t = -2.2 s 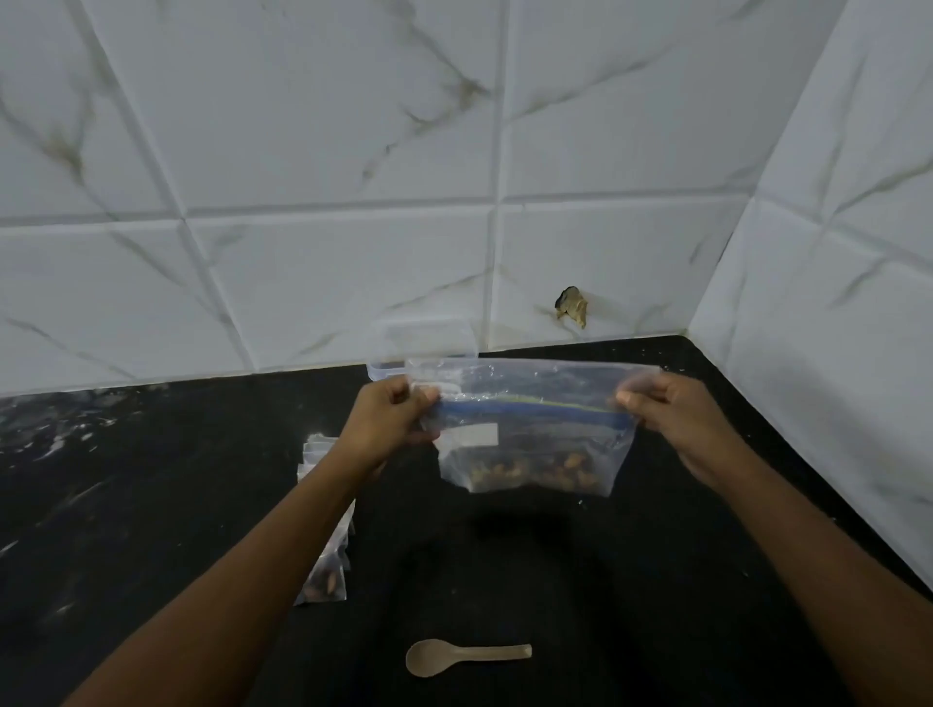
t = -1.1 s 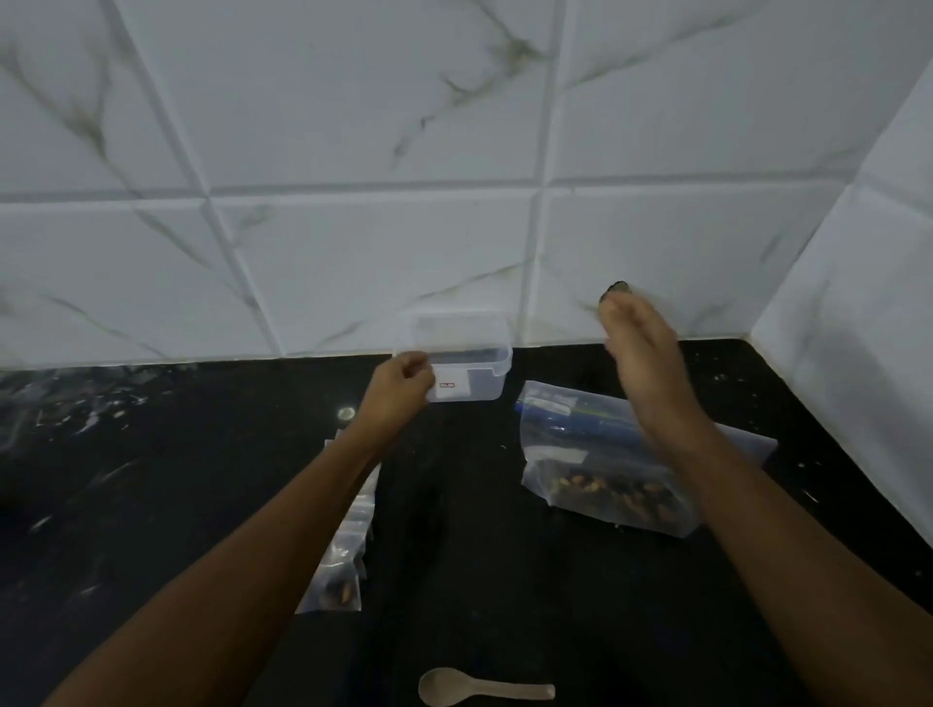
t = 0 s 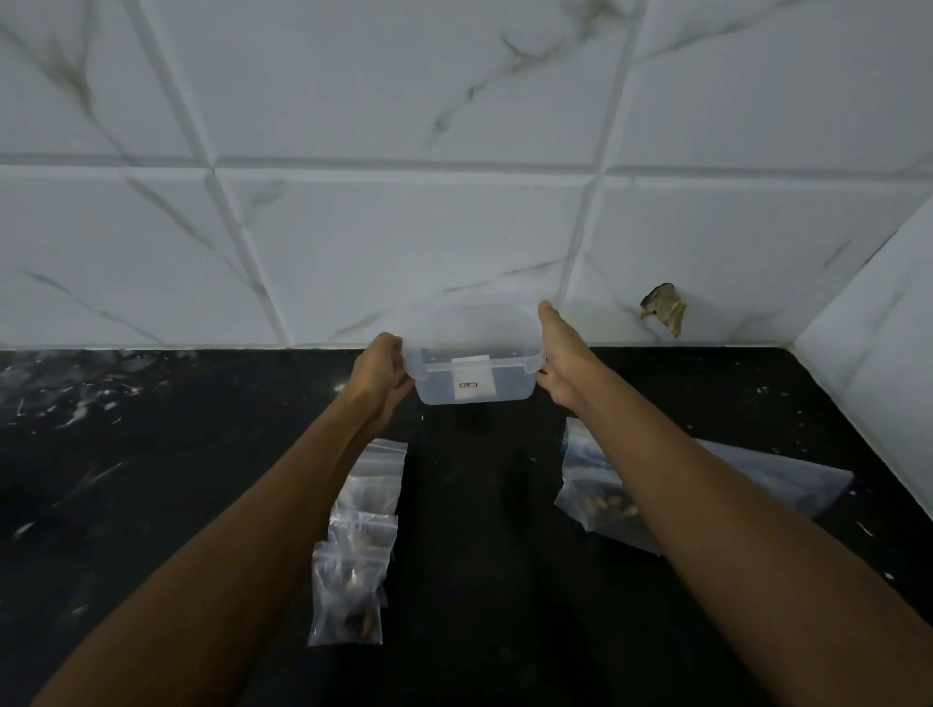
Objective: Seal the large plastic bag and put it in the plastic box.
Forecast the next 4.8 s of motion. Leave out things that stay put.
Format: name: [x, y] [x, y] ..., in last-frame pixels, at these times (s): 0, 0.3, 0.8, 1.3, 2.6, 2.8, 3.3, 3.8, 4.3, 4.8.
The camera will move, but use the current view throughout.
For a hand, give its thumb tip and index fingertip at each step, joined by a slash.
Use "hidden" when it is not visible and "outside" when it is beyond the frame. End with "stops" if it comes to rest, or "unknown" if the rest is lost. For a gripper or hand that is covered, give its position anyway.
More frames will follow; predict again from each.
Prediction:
large zip bag of nuts: [627, 493] [627, 493] [627, 493] [627, 493] [675, 513] [677, 518] [718, 478] [503, 476] [478, 506] [480, 510]
clear plastic box: [474, 354] [464, 404] [481, 522] [489, 542] stops
left hand: [400, 346]/[419, 347] [368, 406]/[394, 398] [380, 539]/[398, 517] [394, 563]/[386, 527] [569, 432]/[581, 418] [605, 463]/[594, 437] [618, 445]/[613, 427] [403, 428]/[402, 424] [408, 476]/[417, 442] [425, 478]/[424, 470]
right hand: [538, 304]/[524, 327] [547, 337]/[536, 357] [576, 494]/[565, 478] [598, 530]/[582, 515] [739, 491]/[731, 478] [712, 558]/[720, 461] [785, 475]/[803, 477] [598, 446]/[590, 436] [555, 477]/[553, 474] [536, 495]/[517, 441]

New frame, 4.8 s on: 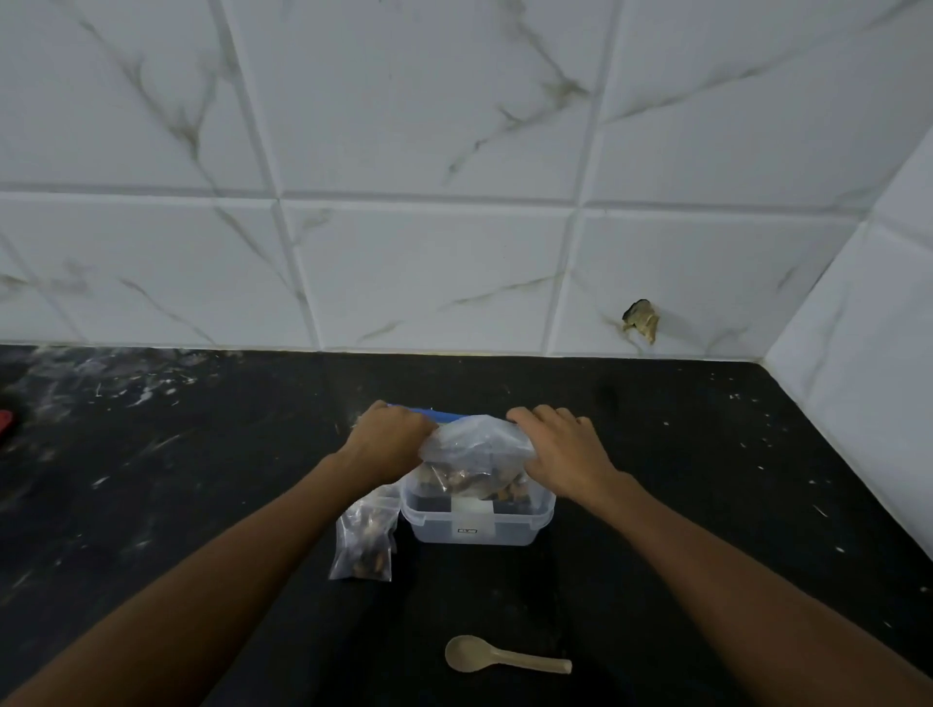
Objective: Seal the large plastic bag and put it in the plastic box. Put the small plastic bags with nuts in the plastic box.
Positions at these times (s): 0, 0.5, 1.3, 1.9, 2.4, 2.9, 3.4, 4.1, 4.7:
large zip bag of nuts: [475, 455] [475, 448] [486, 448] [475, 439] [482, 446] [485, 449] [484, 448] [487, 451] [450, 456]
left hand: [432, 439]/[432, 435] [435, 456]/[443, 400] [443, 434]/[427, 395] [453, 437]/[432, 434] [450, 466]/[448, 435] [455, 460]/[458, 424] [434, 459]/[444, 429] [456, 465]/[458, 428] [321, 489]/[338, 505]
right hand: [523, 458]/[509, 414] [527, 461]/[514, 393] [545, 431]/[547, 415] [498, 428]/[516, 405] [533, 438]/[526, 429] [508, 458]/[509, 423] [522, 468]/[522, 413] [537, 458]/[536, 431] [373, 544]/[351, 530]

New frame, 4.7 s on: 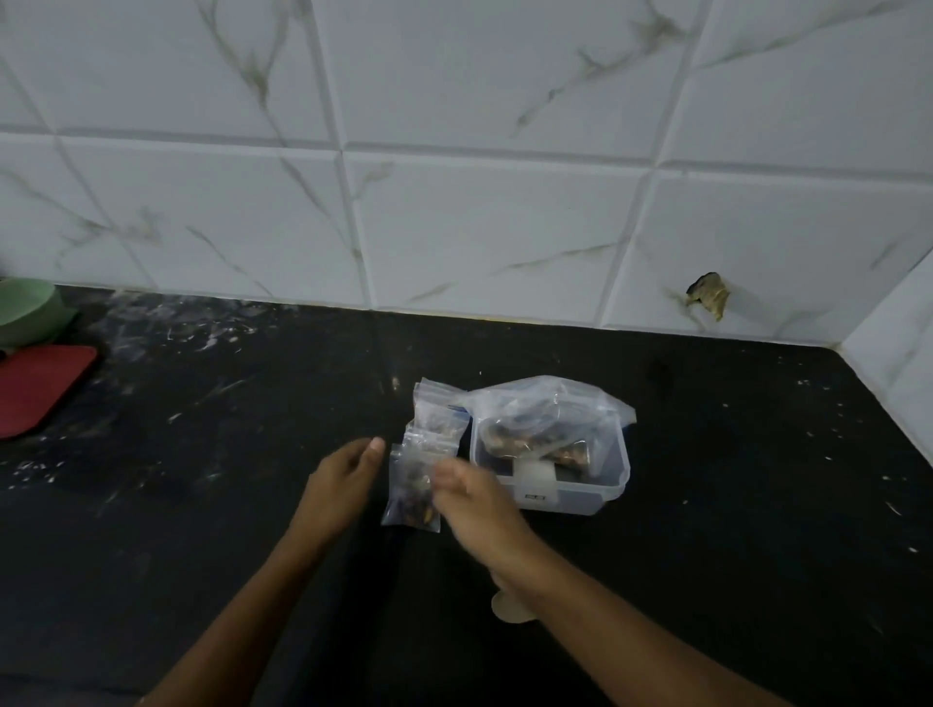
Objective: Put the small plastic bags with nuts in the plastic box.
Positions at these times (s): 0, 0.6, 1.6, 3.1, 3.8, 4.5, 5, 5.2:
small bag of nuts: [413, 490] [412, 492] [593, 443] [589, 450] stops
small bag of nuts: [430, 440] [430, 440] [430, 440] [413, 461] [556, 402] [570, 446] [569, 456] [569, 456]
left hand: [380, 439]/[395, 456] [380, 494]/[419, 509] [594, 383]/[584, 441] [369, 443]/[428, 472] [541, 365]/[561, 392] [582, 385]/[560, 437] [548, 362]/[553, 411] [418, 351]/[463, 402]
right hand: [431, 495]/[410, 479] [393, 528]/[395, 514] [579, 381]/[575, 423] [399, 477]/[399, 476] [553, 353]/[533, 395] [565, 386]/[557, 437] [573, 368]/[572, 395] [490, 389]/[469, 400]

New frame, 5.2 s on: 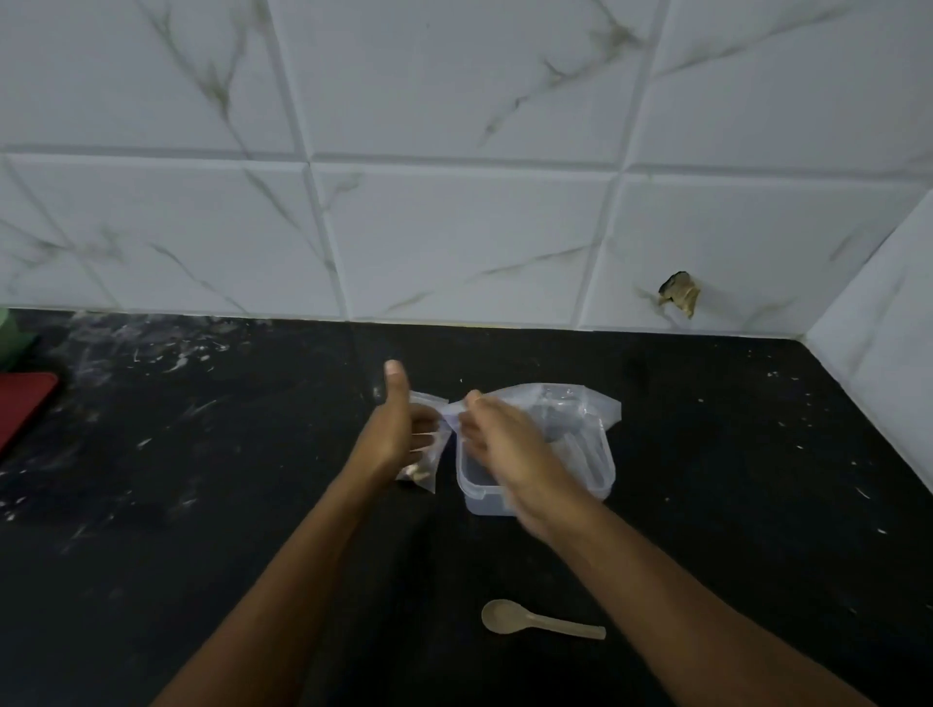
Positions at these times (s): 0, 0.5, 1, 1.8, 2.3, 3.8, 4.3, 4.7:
small bag of nuts: [424, 459] [417, 439] [386, 433] [550, 441] [539, 455] stops
small bag of nuts: [418, 419] [418, 419] [418, 419] [418, 419] [418, 419] [402, 420] [444, 394] [538, 436]
left hand: [396, 364]/[444, 413] [358, 419]/[415, 447] [355, 414]/[423, 439] [539, 382]/[548, 419] [543, 382]/[530, 437] [358, 393]/[420, 426] [405, 360]/[463, 371] [536, 383]/[538, 422]
right hand: [471, 400]/[449, 411] [405, 445]/[445, 437] [376, 429]/[361, 451] [554, 377]/[535, 427] [537, 389]/[537, 440] [402, 409]/[407, 419] [442, 363]/[414, 398] [535, 388]/[530, 429]

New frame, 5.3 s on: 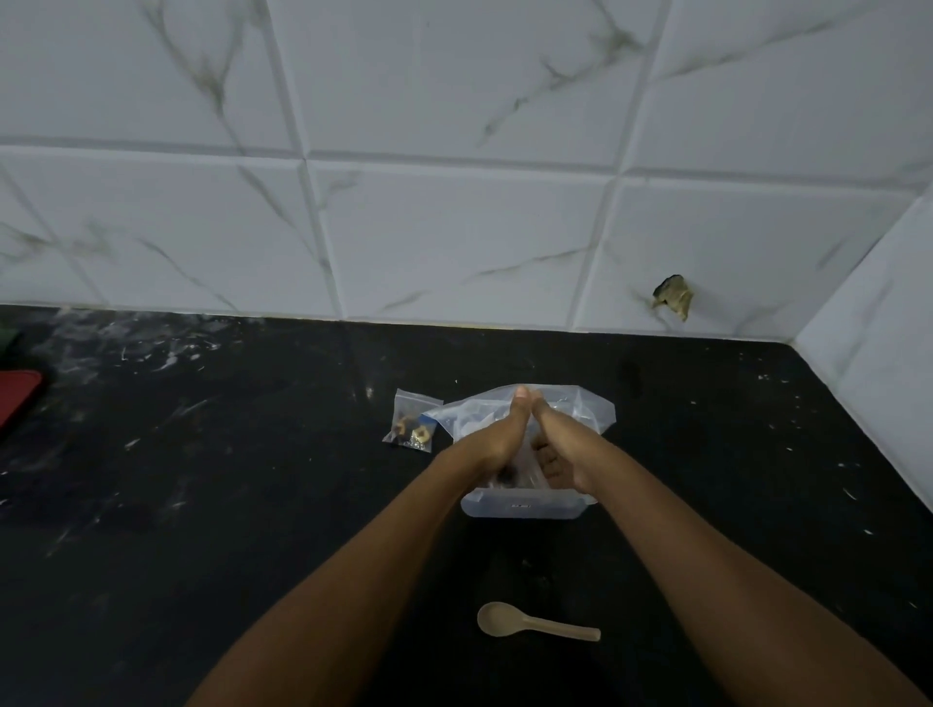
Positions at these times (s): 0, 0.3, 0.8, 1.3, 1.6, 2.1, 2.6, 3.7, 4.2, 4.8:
large zip bag of nuts: [496, 410] [496, 410] [496, 410] [496, 410] [496, 410] [496, 410] [496, 410] [496, 410] [539, 343] [517, 293]
clear plastic box: [528, 488] [528, 488] [528, 488] [528, 488] [528, 488] [528, 488] [528, 488] [528, 488] [530, 408] [513, 336]
small bag of nuts: [577, 459] [577, 459] [577, 459] [577, 459] [577, 459] [577, 459] [577, 459] [577, 459] [574, 407] [547, 329]
small bag of nuts: [558, 461] [558, 461] [558, 461] [558, 461] [558, 461] [558, 461] [558, 461] [558, 461] [555, 409] [534, 331]
small bag of nuts: [534, 462] [534, 462] [534, 462] [534, 462] [534, 462] [534, 462] [534, 462] [534, 462] [530, 408] [514, 330]
small bag of nuts: [525, 459] [523, 461] [519, 465] [519, 465] [519, 465] [519, 465] [519, 465] [519, 465] [518, 411] [505, 333]
small bag of nuts: [413, 421] [413, 421] [413, 408] [371, 393] [414, 376] [503, 453] [503, 456] [492, 462] [491, 406] [485, 330]
left hand: [539, 368]/[528, 419] [379, 347]/[425, 396] [357, 365]/[411, 408] [352, 375]/[393, 395] [383, 356]/[442, 367] [501, 382]/[517, 430] [509, 378]/[509, 420] [438, 438]/[481, 445] [445, 385]/[486, 391] [442, 300]/[472, 319]
right hand: [530, 391]/[525, 443] [470, 385]/[454, 389] [399, 406]/[424, 421] [354, 399]/[391, 390] [407, 355]/[390, 387] [517, 389]/[515, 426] [507, 384]/[493, 436] [620, 438]/[590, 448] [611, 397]/[577, 398] [579, 304]/[558, 321]

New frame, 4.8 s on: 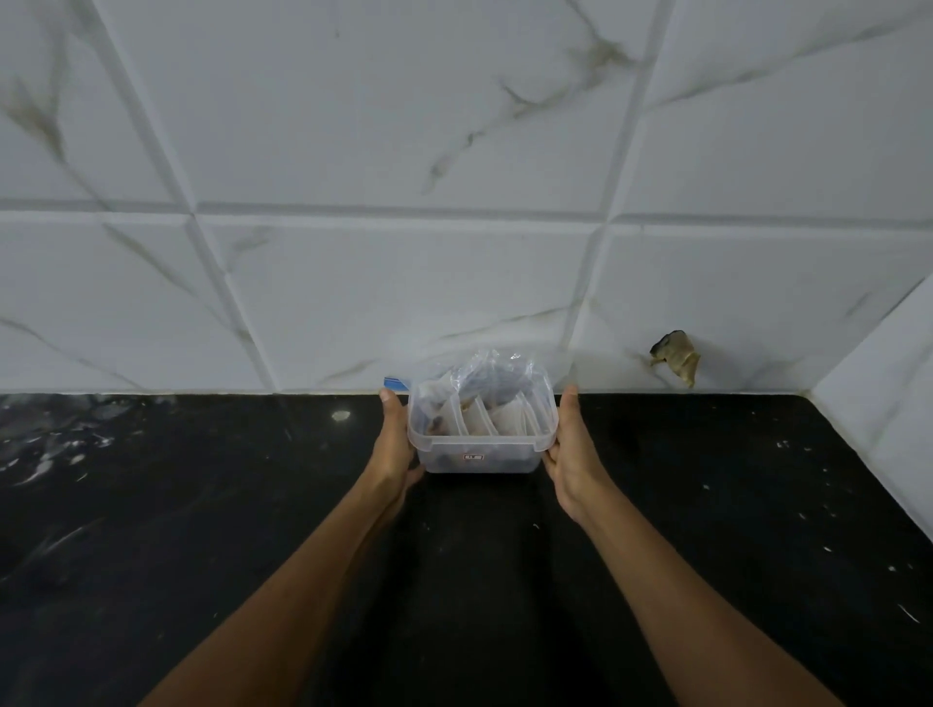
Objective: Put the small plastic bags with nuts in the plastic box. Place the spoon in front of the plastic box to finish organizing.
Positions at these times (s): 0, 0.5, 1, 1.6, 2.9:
wooden spoon: outside outside outside outside [472, 493]
left hand: [387, 388]/[431, 401] [383, 400]/[424, 411] [340, 657]/[399, 648] outside [406, 448]/[443, 467]
right hand: [564, 387]/[538, 398] [568, 392]/[541, 405] [622, 603]/[583, 603] outside [516, 497]/[511, 491]

